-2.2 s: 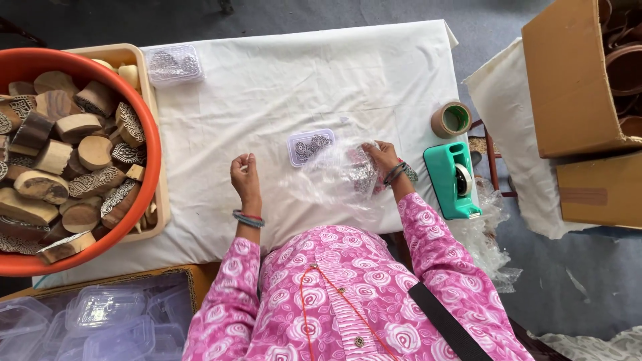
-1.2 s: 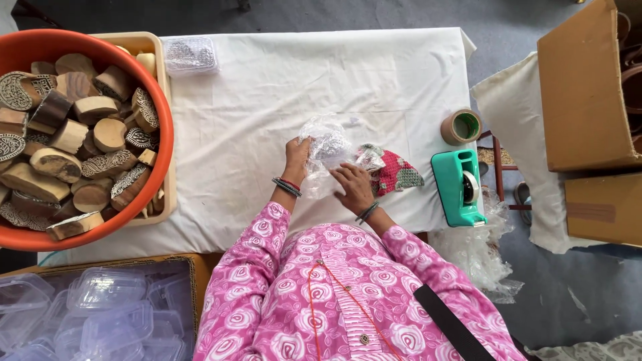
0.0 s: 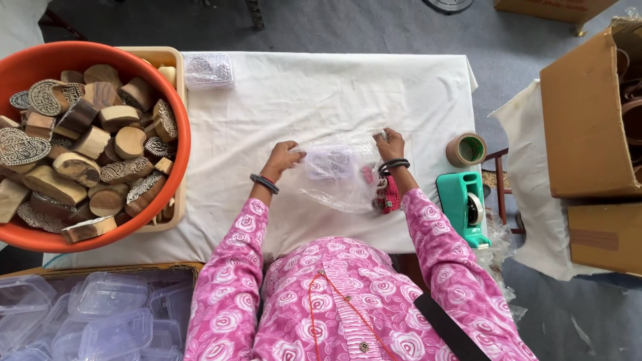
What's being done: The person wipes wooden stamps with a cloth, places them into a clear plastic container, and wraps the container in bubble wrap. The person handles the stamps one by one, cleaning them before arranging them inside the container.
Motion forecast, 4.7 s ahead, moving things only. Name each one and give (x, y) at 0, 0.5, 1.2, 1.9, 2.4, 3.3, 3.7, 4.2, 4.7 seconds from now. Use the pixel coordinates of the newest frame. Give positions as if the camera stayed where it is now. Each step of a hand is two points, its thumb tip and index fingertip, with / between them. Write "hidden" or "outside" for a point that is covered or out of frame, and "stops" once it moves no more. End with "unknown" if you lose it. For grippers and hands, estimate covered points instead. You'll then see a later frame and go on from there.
clear plastic wrap sheet: (339, 172) (326, 187) (336, 192) (318, 184) (323, 181) (337, 177) (332, 178) (336, 176) (332, 181)
left hand: (308, 158)/(302, 152) (302, 148)/(299, 147) (310, 155)/(298, 147) (276, 182)/(275, 189) (319, 180)/(328, 165) (328, 166)/(318, 141) (303, 153)/(300, 141) (316, 151)/(306, 132) (337, 172)/(324, 145)
right hand: (375, 131)/(376, 134) (350, 158)/(351, 153) (326, 168)/(327, 158) (320, 152)/(327, 139) (324, 153)/(330, 139) (341, 143)/(342, 123) (339, 142)/(341, 121) (340, 142)/(342, 127) (346, 153)/(350, 136)

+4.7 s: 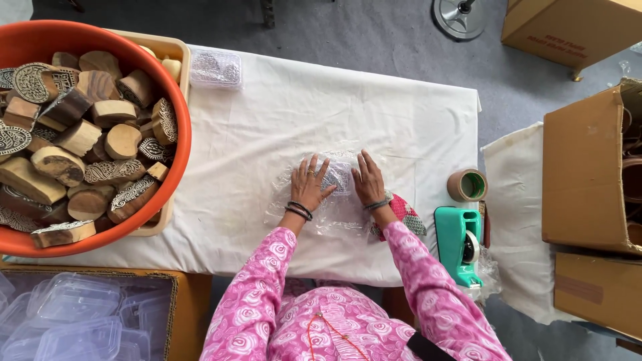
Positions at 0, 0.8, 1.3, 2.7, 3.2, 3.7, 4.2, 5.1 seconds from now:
clear plastic container with stamps: (336, 178) (332, 176) (336, 175) (333, 191) stops
left hand: (336, 187)/(328, 158) (312, 161)/(296, 147) (314, 143)/(304, 123) (311, 178)/(306, 177) (304, 180)/(283, 161) (273, 188)/(276, 188) (316, 190)/(316, 170) (327, 209)/(332, 182)
right hand: (349, 169)/(355, 153) (334, 199)/(340, 165) (336, 199)/(342, 163) (360, 172)/(361, 192) (342, 199)/(358, 173) (390, 191)/(386, 188) (355, 200)/(381, 170) (408, 222)/(409, 202)

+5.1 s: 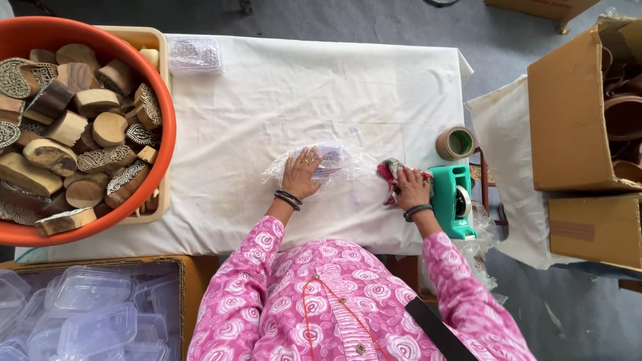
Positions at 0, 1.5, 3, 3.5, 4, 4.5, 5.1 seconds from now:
clear plastic wrap sheet: (323, 163) (318, 162) (308, 160) (317, 161) (321, 160) stops
left hand: (319, 182)/(321, 155) (323, 162)/(320, 163) (325, 189)/(325, 164) (323, 189)/(322, 162) (313, 166)/(306, 143) (318, 168)/(312, 147) (313, 166)/(312, 163)
right hand: (401, 187)/(400, 166) (334, 184)/(331, 181) (330, 155)/(331, 151) (328, 192)/(325, 180) (334, 156)/(338, 141) (338, 155)/(335, 149) (333, 160)/(334, 156)

